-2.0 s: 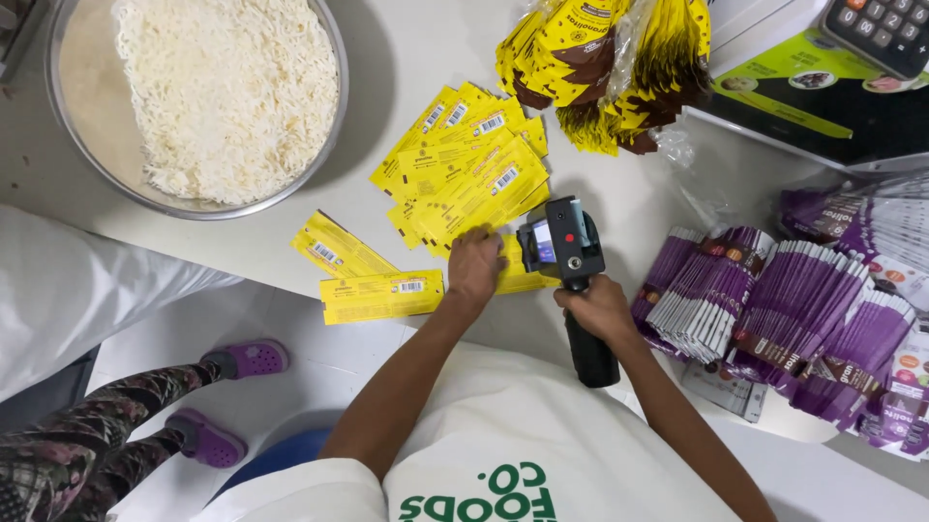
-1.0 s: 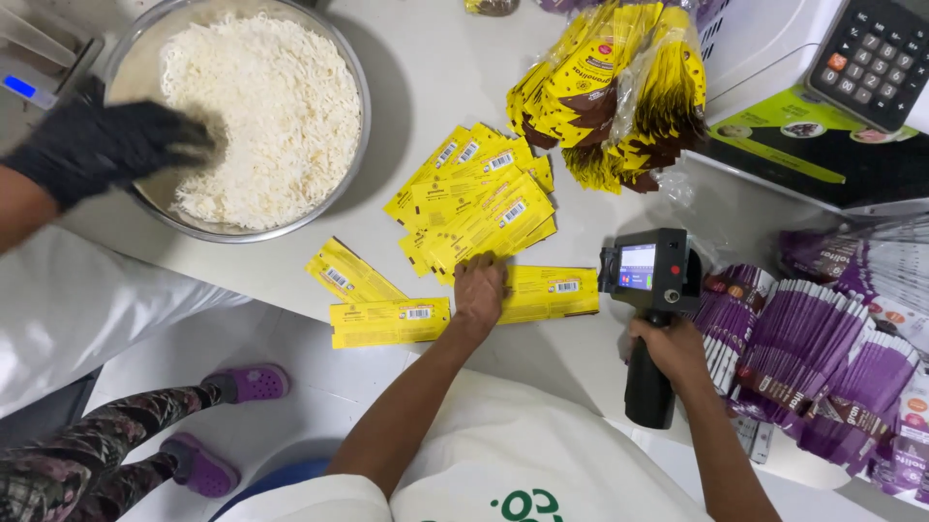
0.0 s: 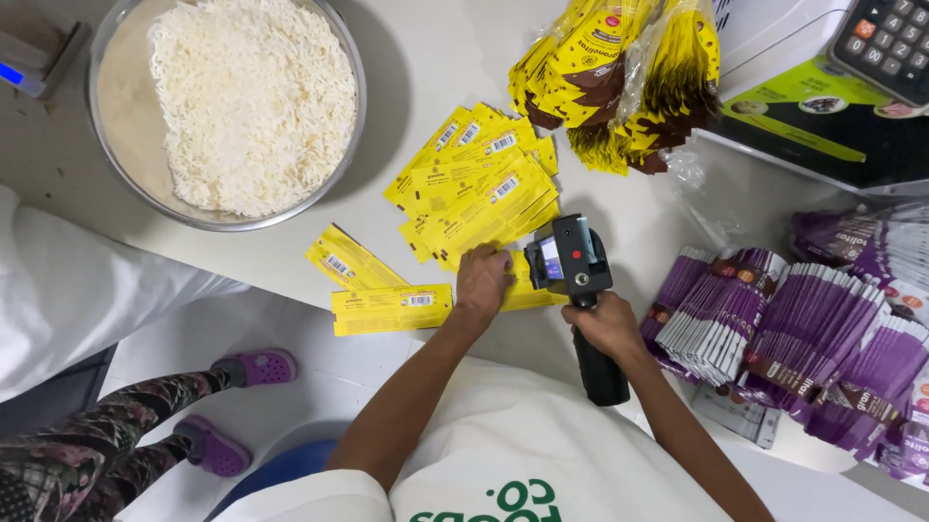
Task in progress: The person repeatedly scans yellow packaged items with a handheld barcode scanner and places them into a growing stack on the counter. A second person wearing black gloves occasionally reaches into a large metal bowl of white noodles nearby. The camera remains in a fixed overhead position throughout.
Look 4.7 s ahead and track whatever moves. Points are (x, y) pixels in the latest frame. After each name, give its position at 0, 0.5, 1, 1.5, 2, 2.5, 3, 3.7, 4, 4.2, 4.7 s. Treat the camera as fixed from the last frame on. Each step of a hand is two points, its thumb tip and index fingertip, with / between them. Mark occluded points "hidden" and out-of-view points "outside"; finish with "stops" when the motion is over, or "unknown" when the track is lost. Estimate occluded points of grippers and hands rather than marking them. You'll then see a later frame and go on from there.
black handheld scanner: (582, 291) (666, 291) (583, 292) (638, 297) (596, 290) (642, 301) (603, 293) (584, 297) (644, 294) (620, 295) (630, 292)
yellow wrapper: (525, 284) (535, 259) (474, 213) hidden hidden hidden hidden hidden hidden hidden hidden
yellow wrapper: hidden (535, 288) (535, 288) (501, 225) (495, 222) hidden hidden hidden hidden hidden hidden
yellow wrapper: hidden hidden hidden (535, 281) (535, 281) (504, 222) (502, 222) hidden hidden hidden hidden
yellow wrapper: hidden hidden hidden hidden hidden hidden hidden (527, 284) (538, 274) (501, 208) hidden
left hand: (515, 279)/(508, 272) (496, 257)/(492, 257) (512, 278)/(506, 269) (472, 239)/(464, 223) (509, 276)/(505, 268) (468, 238)/(463, 217) (512, 278)/(508, 269) (513, 280)/(506, 273) (506, 270)/(501, 267) (494, 252)/(491, 242) (510, 275)/(508, 270)
right hand: (563, 313)/(574, 315) (616, 315)/(648, 312) (558, 313)/(578, 313) (594, 315)/(622, 317) (573, 312)/(584, 315) (605, 321)/(620, 324) (580, 315)/(593, 318) (566, 316)/(578, 321) (600, 310)/(625, 310) (587, 313)/(599, 321) (603, 309)/(612, 313)

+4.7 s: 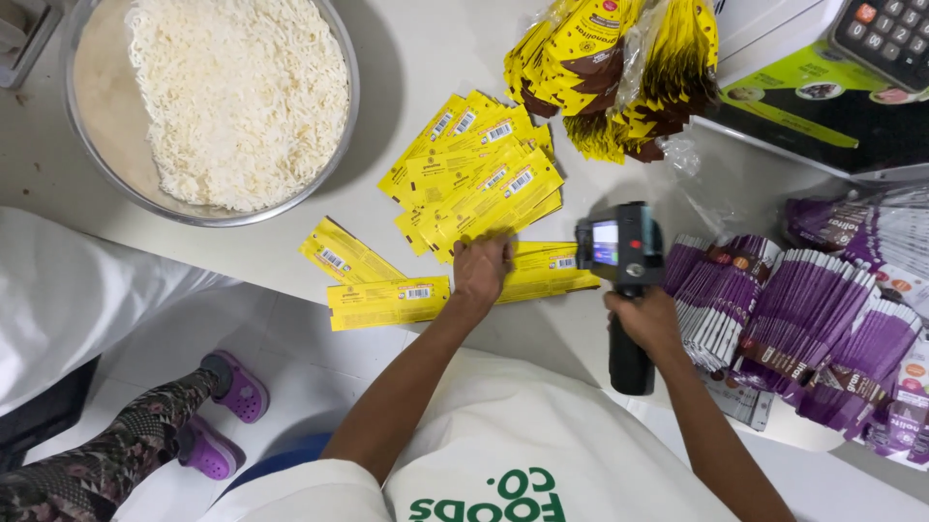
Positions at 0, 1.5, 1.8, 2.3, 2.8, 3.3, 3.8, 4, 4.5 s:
black handheld scanner: (630, 280) (661, 295) (634, 290) (588, 282) (598, 285) (629, 278) (651, 290) (650, 291) (583, 281)
yellow wrapper: (540, 267) (499, 192) (496, 164) (486, 172) hidden hidden hidden hidden hidden
yellow wrapper: hidden hidden hidden hidden (541, 268) (541, 268) (541, 268) (541, 259) (479, 200)
left hand: (508, 265)/(506, 260) (487, 206)/(486, 197) (499, 197)/(492, 161) (511, 271)/(503, 261) (515, 263)/(511, 244) (513, 265)/(506, 255) (512, 264)/(505, 257) (502, 251)/(497, 247) (513, 267)/(507, 257)
right hand: (603, 298)/(612, 301) (619, 315)/(639, 306) (597, 312)/(614, 311) (562, 306)/(579, 308) (574, 304)/(586, 311) (596, 297)/(612, 298) (605, 308)/(628, 305) (609, 311)/(625, 314) (561, 304)/(573, 306)

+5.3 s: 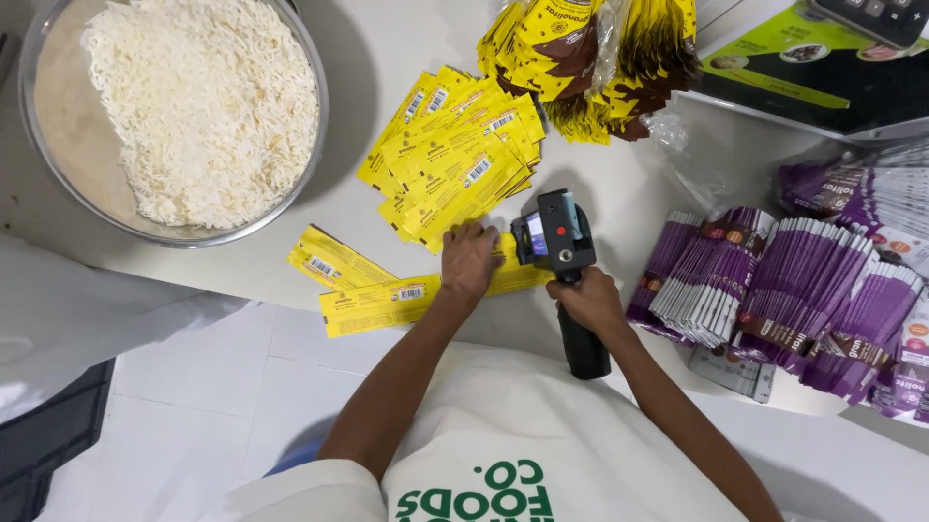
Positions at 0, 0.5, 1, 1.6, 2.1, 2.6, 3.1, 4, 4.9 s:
black handheld scanner: (566, 267) (640, 267) (574, 270) (630, 270) (590, 270) (570, 272) (617, 269) (632, 270) (615, 272)
yellow wrapper: (514, 265) (517, 238) (458, 199) hidden hidden hidden hidden hidden hidden
yellow wrapper: hidden (526, 268) (526, 268) (496, 211) (463, 202) hidden hidden hidden hidden
yellow wrapper: hidden hidden hidden hidden hidden (514, 265) (482, 204) hidden hidden
yellow wrapper: hidden hidden hidden hidden hidden hidden (526, 260) (491, 203) hidden
yellow wrapper: hidden hidden hidden hidden hidden hidden hidden (530, 262) (485, 197)
left hand: (502, 258)/(495, 246) (469, 231)/(466, 229) (505, 262)/(497, 252) (462, 223)/(455, 216) (502, 260)/(495, 256) (501, 263)/(493, 253) (461, 226)/(454, 211) (461, 220)/(452, 206) (473, 226)/(459, 206)
right hand: (546, 290)/(559, 290) (599, 283)/(623, 281) (553, 292)/(568, 292) (598, 287)/(607, 297) (571, 292)/(586, 295) (556, 294)/(567, 295) (588, 288)/(597, 292) (598, 290)/(613, 294) (582, 294)/(598, 295)

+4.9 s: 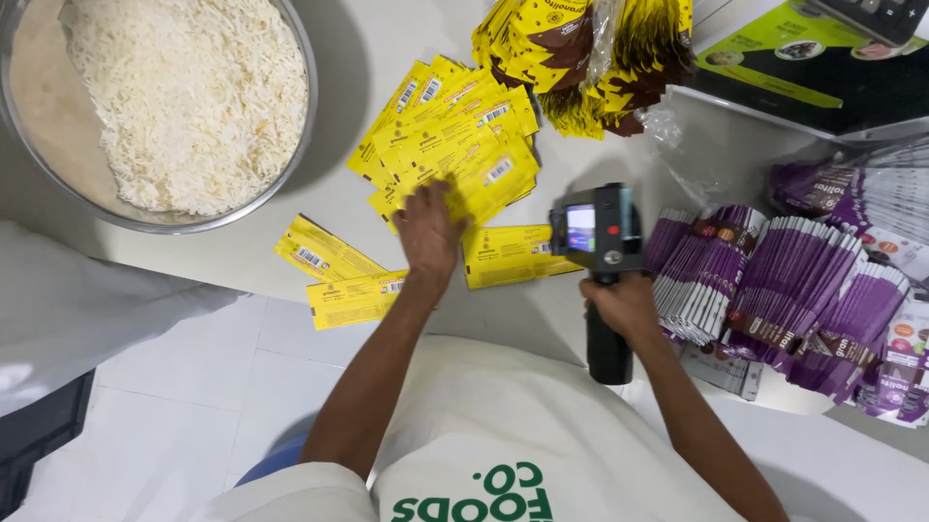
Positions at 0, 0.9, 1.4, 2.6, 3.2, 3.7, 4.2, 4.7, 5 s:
black handheld scanner: (605, 267) (566, 260) (625, 262) (558, 261) (594, 264) (611, 259) (564, 265) (591, 258) (564, 261)
yellow wrapper: hidden hidden hidden (505, 260) (477, 185) (474, 188) hidden hidden hidden
yellow wrapper: hidden hidden hidden hidden (511, 254) (521, 249) (469, 192) hidden hidden
yellow wrapper: hidden hidden hidden hidden hidden hidden (507, 260) (465, 190) (465, 194)
left hand: (464, 219)/(450, 197) (493, 249)/(488, 238) (490, 249)/(485, 242) (492, 249)/(487, 239) (473, 222)/(466, 212) (487, 249)/(481, 248) (496, 258)/(488, 247) (480, 232)/(475, 221) (493, 252)/(487, 243)
right hand: (573, 288)/(589, 290) (543, 284)/(562, 285) (590, 280)/(609, 278) (538, 285)/(550, 290) (567, 283)/(574, 288) (581, 276)/(593, 284) (547, 287)/(558, 290) (563, 279)/(576, 283) (546, 282)/(561, 282)

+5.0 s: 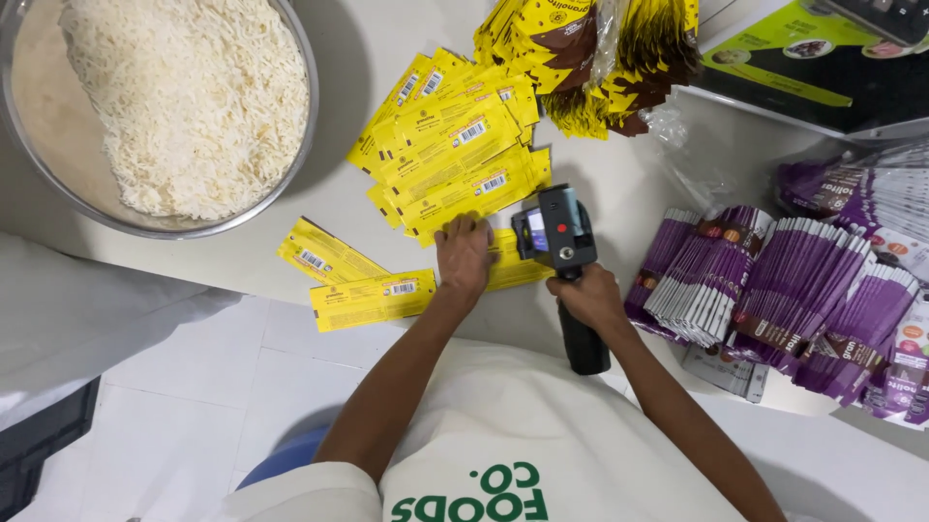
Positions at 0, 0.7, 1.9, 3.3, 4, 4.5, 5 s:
black handheld scanner: (566, 262) (569, 266) (640, 265) (611, 259) (583, 261) (575, 263) (623, 261)
yellow wrapper: hidden hidden hidden (526, 252) (475, 189) hidden hidden
right hand: (548, 284)/(562, 283) (552, 288)/(566, 287) (601, 282)/(624, 280) (580, 280)/(592, 282) (560, 281)/(574, 283) (548, 282)/(562, 286) (586, 273)/(605, 277)

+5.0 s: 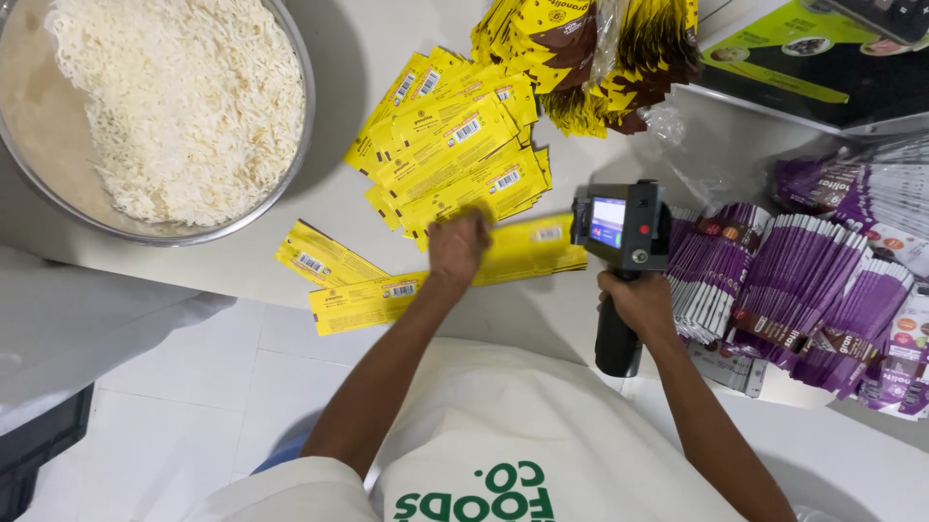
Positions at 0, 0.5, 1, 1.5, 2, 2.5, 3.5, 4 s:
black handheld scanner: (624, 262) (569, 261) (596, 264) (622, 264) (617, 273) (570, 262) (609, 284) (594, 280)
yellow wrapper: (523, 242) (482, 185) hidden hidden hidden hidden hidden hidden
yellow wrapper: hidden (509, 257) (476, 203) (475, 200) hidden hidden hidden hidden
yellow wrapper: hidden hidden (518, 255) (521, 237) (508, 187) hidden hidden hidden
yellow wrapper: hidden hidden hidden hidden (521, 252) (507, 244) (489, 188) (489, 188)
left hand: (488, 242)/(484, 236) (494, 249)/(488, 241) (494, 239)/(488, 228) (489, 239)/(484, 238) (484, 209)/(484, 201) (492, 247)/(487, 239) (496, 269)/(494, 255) (497, 263)/(494, 260)
right hand: (587, 275)/(606, 278) (548, 283)/(560, 291) (563, 286)/(576, 289) (593, 282)/(603, 287) (585, 285)/(595, 299) (550, 283)/(562, 293) (578, 303)/(589, 310) (569, 298)/(584, 302)

